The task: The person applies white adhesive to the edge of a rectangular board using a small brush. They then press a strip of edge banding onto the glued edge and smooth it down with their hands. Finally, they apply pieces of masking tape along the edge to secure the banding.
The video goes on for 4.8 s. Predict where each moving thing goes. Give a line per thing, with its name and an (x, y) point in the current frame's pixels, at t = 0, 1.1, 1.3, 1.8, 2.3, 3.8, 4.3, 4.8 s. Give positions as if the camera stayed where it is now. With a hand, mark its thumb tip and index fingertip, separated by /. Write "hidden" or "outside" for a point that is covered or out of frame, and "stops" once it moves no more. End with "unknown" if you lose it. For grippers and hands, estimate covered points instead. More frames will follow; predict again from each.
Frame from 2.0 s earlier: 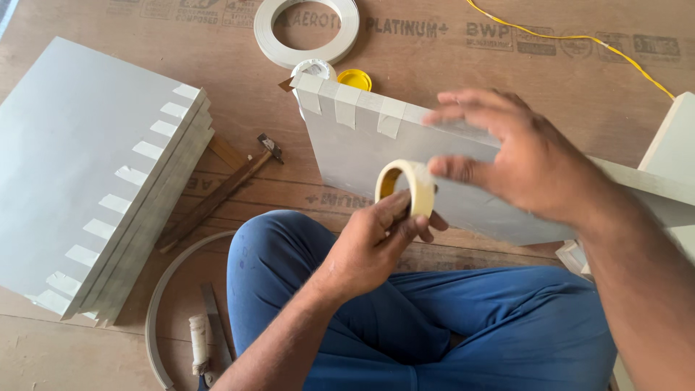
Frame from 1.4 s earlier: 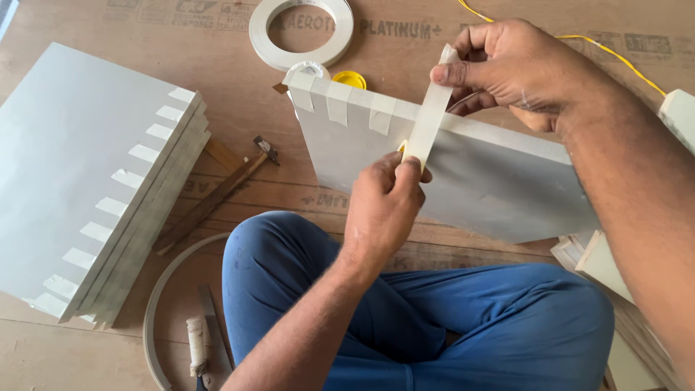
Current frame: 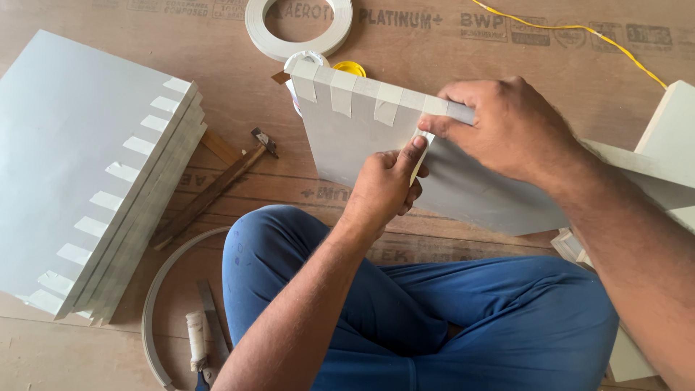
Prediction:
grey laminated board: (451, 174) (428, 175) (428, 166) (439, 163) (419, 145) (426, 180) stops
masking tape roll: (418, 161) (411, 214) (390, 201) (408, 167) (417, 187) (410, 180) (413, 180) (410, 186)
left hand: (420, 137)/(425, 177) (420, 202)/(424, 220) (410, 215)/(411, 206) (427, 194)/(435, 195) (444, 217)/(419, 224) (414, 161)/(417, 198) (417, 161)/(418, 199) (411, 158)/(421, 195)
right hand: (425, 127)/(447, 123) (381, 137)/(410, 103) (409, 123)/(426, 108) (426, 165)/(431, 136) (459, 165)/(438, 148) (425, 136)/(414, 142) (423, 149)/(427, 143) (412, 157)/(446, 132)

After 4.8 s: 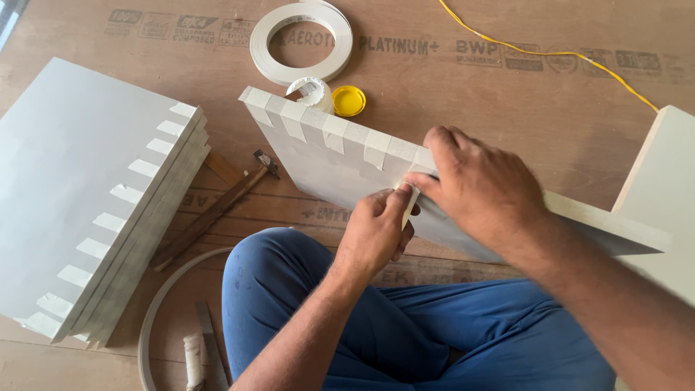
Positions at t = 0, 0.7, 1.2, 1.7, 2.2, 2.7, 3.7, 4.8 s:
grey laminated board: (424, 201) (424, 195) (424, 197) (418, 188) (412, 190) (414, 187) (395, 188) (396, 194)
masking tape roll: (407, 206) (448, 238) (452, 215) (449, 215) (449, 216) (446, 220) (462, 234) (451, 240)
left hand: (408, 180)/(418, 215) (459, 275)/(465, 272) (462, 210)/(466, 245) (454, 194)/(457, 233) (457, 193)/(455, 236) (444, 205)/(460, 239) (482, 263)/(483, 269) (460, 216)/(456, 255)
right hand: (409, 179)/(442, 154) (458, 221)/(466, 183) (493, 132)/(486, 137) (461, 165)/(447, 171) (462, 184)/(482, 186) (450, 194)/(494, 175) (488, 236)/(482, 208) (455, 190)/(432, 187)

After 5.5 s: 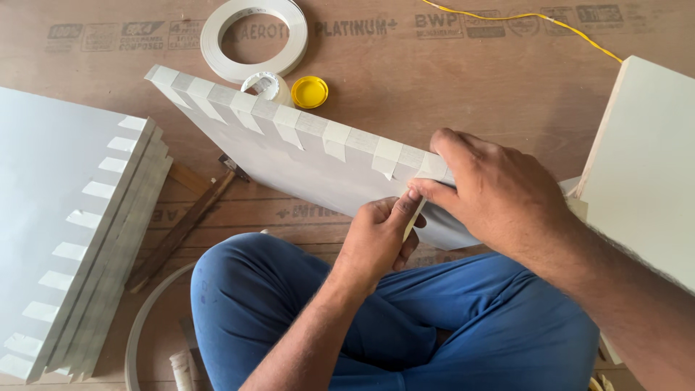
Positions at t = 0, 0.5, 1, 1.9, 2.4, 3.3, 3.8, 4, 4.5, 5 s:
grey laminated board: (353, 179) (359, 183) (363, 193) (362, 178) (348, 174) (352, 179) (354, 181) (357, 174) (355, 173) (345, 176)
masking tape roll: (413, 217) (428, 249) (422, 265) (438, 215) (438, 220) (437, 226) (466, 258) (487, 261) (482, 225) (472, 242)
left hand: (414, 189)/(424, 227) (433, 230)/(439, 268) (433, 254)/(427, 287) (456, 215)/(463, 253) (440, 201)/(444, 245) (430, 204)/(444, 245) (495, 297)/(504, 281) (535, 307)/(512, 304) (496, 225)/(511, 255) (486, 222)/(492, 263)
right hand: (414, 186)/(452, 168) (417, 194)/(448, 158) (461, 199)/(481, 187) (486, 119)/(477, 129) (447, 162)/(430, 173) (440, 200)/(479, 174) (515, 246)/(502, 200) (522, 244)/(524, 241) (512, 144)/(512, 148) (490, 172)/(470, 177)

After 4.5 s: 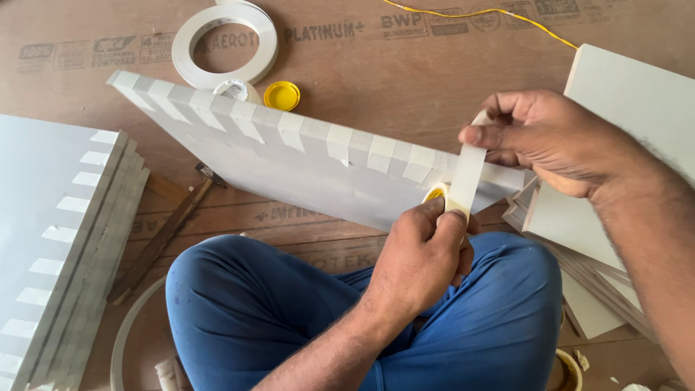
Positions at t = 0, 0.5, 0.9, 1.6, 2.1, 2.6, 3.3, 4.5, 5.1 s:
masking tape roll: (445, 209) (444, 221) (447, 226) (444, 227) (470, 256) (502, 242) (508, 226) (489, 234) (492, 234)
left hand: (457, 208)/(475, 235) (451, 206)/(461, 246) (450, 203)/(454, 246) (430, 208)/(451, 246) (486, 305)/(494, 298) (516, 256)/(511, 271) (503, 242)/(511, 271) (487, 227)/(481, 264) (474, 221)/(487, 259)
right hand: (471, 129)/(473, 133) (455, 158)/(440, 165) (467, 142)/(433, 157) (440, 207)/(474, 184) (538, 246)/(507, 171) (528, 187)/(527, 188) (505, 143)/(515, 147) (496, 216)/(495, 188) (477, 216)/(485, 188)

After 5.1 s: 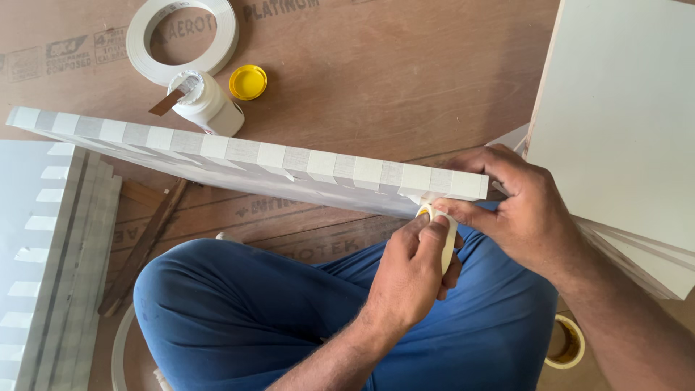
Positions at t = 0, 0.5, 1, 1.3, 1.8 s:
grey laminated board: (266, 174) (267, 172) (291, 163) (284, 170) (297, 163)
masking tape roll: (439, 236) (394, 249) (311, 252) stops
left hand: (439, 212)/(459, 249) (399, 234)/(402, 253) (318, 192)/(277, 174) (310, 165)/(198, 159) (420, 248)/(369, 179)
right hand: (442, 206)/(448, 174) (439, 202)/(449, 185) (434, 197)/(445, 191) (433, 198)/(444, 199) (439, 196)/(447, 185)

